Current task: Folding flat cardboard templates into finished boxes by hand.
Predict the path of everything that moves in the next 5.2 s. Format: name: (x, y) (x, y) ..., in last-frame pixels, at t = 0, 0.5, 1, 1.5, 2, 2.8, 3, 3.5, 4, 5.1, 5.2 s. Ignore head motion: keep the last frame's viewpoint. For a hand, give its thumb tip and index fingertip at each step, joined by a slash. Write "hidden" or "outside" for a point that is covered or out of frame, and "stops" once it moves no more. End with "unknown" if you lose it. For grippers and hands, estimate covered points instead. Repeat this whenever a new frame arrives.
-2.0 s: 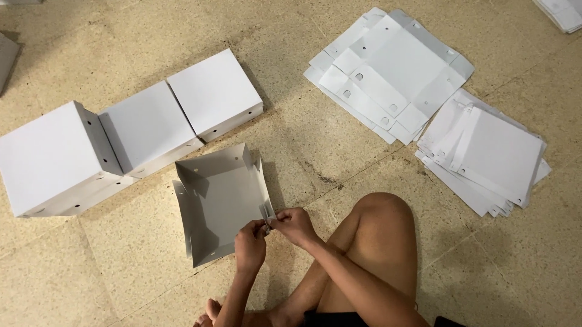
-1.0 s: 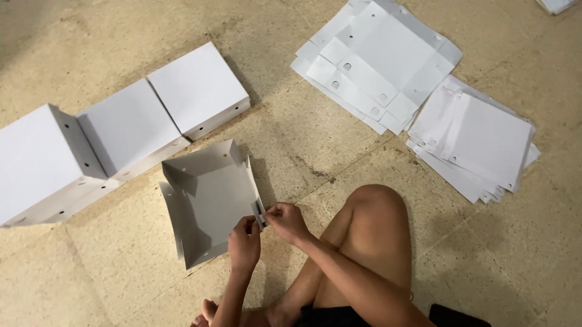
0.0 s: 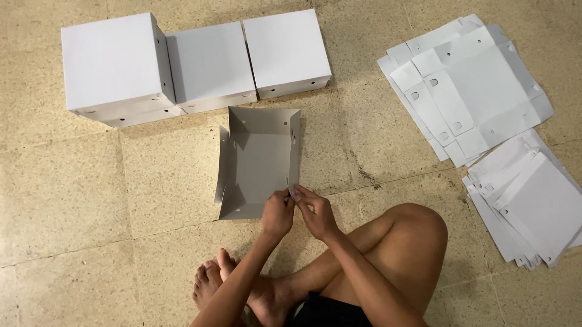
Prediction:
open white cardboard box with grey inside: (259, 164) (265, 161) (280, 183) (270, 188) (261, 194) (254, 199) (252, 199) (250, 200) (254, 199) (250, 199) (250, 198)
left hand: (289, 198)/(286, 193) (303, 203)/(299, 199) (306, 237)/(299, 241) (301, 218)/(295, 197) (306, 207)/(312, 194) (302, 198)/(303, 191) (299, 195)/(302, 190) (295, 195)/(299, 188) (297, 193)/(299, 185) (300, 191)/(304, 179) (300, 190)/(304, 178)
right hand: (298, 195)/(290, 199) (309, 186)/(304, 183) (333, 174)/(329, 166) (329, 178)/(316, 175) (311, 182)/(315, 176) (308, 190)/(310, 191) (306, 189)/(307, 190) (305, 190)/(307, 190) (312, 191)/(311, 197) (310, 187)/(304, 189) (310, 188)/(303, 188)

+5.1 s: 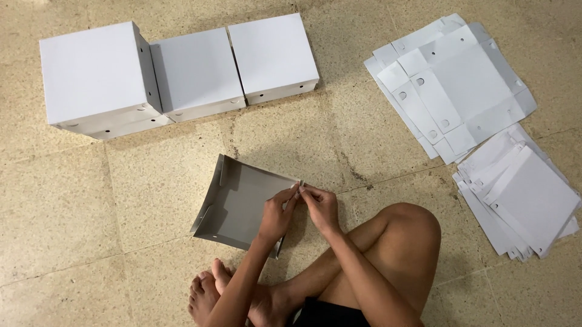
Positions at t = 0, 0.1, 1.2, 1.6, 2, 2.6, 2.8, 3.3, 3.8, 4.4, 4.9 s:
open white cardboard box with grey inside: (246, 204) (245, 203) (245, 203) (251, 192) (269, 169) (267, 162) (270, 160) (272, 162) (274, 162) (263, 161) (252, 171)
left hand: (295, 194)/(299, 182) (295, 194)/(298, 182) (293, 203)/(296, 184) (285, 212)/(303, 199) (272, 212)/(276, 208) (252, 194)/(234, 176) (242, 192)/(234, 173) (250, 202)/(240, 185) (248, 197)/(242, 183) (287, 206)/(283, 191) (299, 202)/(292, 199)
right hand: (305, 190)/(298, 192) (304, 191)/(298, 192) (299, 191)/(302, 179) (314, 189)/(305, 187) (318, 192)/(322, 170) (303, 194)/(306, 175) (299, 191)/(310, 172) (292, 197)/(306, 173) (292, 197)/(306, 172) (294, 205)/(302, 176) (296, 206)/(299, 182)

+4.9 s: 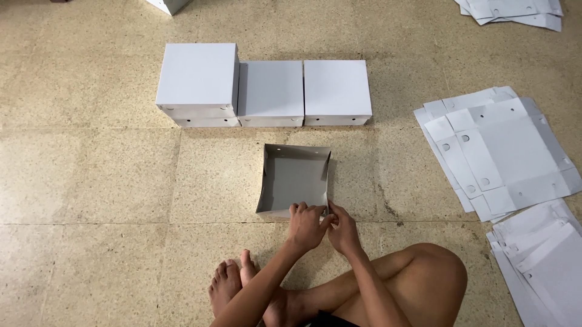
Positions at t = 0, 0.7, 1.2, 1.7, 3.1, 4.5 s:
left hand: (332, 216)/(324, 214) (328, 221)/(323, 228) (317, 221)/(320, 218) (319, 217)/(320, 215) stops
right hand: (327, 221)/(333, 201) (329, 210)/(326, 209) (327, 212)/(325, 218) (333, 209)/(328, 216) (329, 215)/(327, 218) (330, 215)/(327, 220)

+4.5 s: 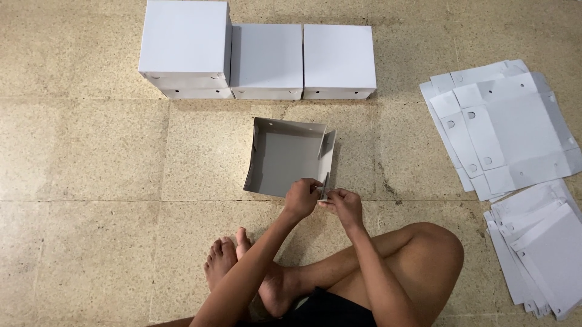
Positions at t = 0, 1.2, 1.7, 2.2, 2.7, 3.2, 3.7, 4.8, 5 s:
open white cardboard box with grey inside: (289, 158) (292, 177) (281, 179) (280, 180) (277, 180) stops
left hand: (315, 192)/(319, 187) (308, 214)/(304, 204) (320, 207)/(324, 192) (326, 191)/(330, 198) (324, 189)/(331, 190) (320, 187)/(325, 183) (319, 186)/(327, 182) (322, 188)/(325, 184) (319, 186)/(324, 185)
right hand: (329, 192)/(326, 198) (331, 194)/(366, 174) (330, 193)/(328, 184) (326, 185)/(332, 183) (325, 184)/(325, 192) (329, 186)/(325, 192) (329, 187)/(327, 189) (326, 188)/(326, 192) (327, 193)/(327, 201)

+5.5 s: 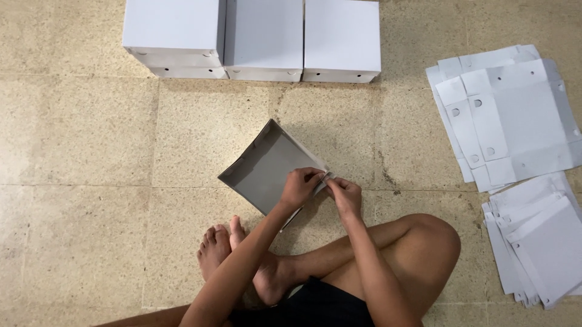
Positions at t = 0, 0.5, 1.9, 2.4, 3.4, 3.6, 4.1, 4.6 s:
open white cardboard box with grey inside: (272, 171) (271, 169) (291, 161) (305, 147) stops
left hand: (318, 175)/(321, 175) (321, 172)/(320, 173) (319, 200)/(334, 187) (276, 181)/(281, 183) (276, 181)/(285, 175) (283, 177)/(277, 156) (283, 171)/(277, 159) (281, 174)/(276, 152)
right hand: (326, 179)/(327, 187) (331, 176)/(328, 176) (336, 190)/(339, 173) (331, 191)/(334, 189) (334, 185)/(335, 182) (332, 182)/(350, 153) (330, 175)/(334, 155) (324, 179)/(333, 152)

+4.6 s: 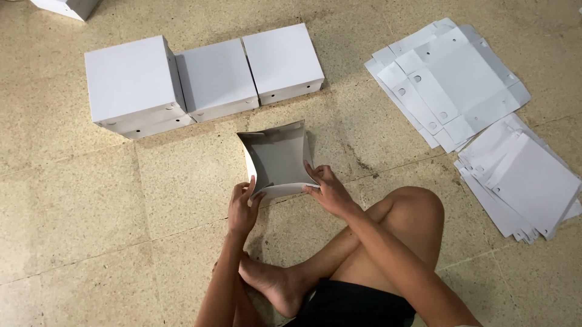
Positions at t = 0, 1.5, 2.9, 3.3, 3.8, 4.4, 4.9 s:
open white cardboard box with grey inside: (277, 161) (278, 164) (280, 159) (279, 155) (261, 173) (276, 167) (270, 146)
left hand: (266, 195)/(255, 177) (262, 199)/(258, 176) (256, 194)/(254, 187) (254, 191)/(247, 185) (232, 197)/(220, 182) (273, 205)/(254, 179) (246, 191)/(225, 189)
right hand: (304, 187)/(305, 162) (301, 190)/(305, 163) (301, 191)/(314, 167) (303, 192)/(315, 175) (310, 199)/(315, 178) (306, 185)/(312, 167) (320, 187)/(312, 186)

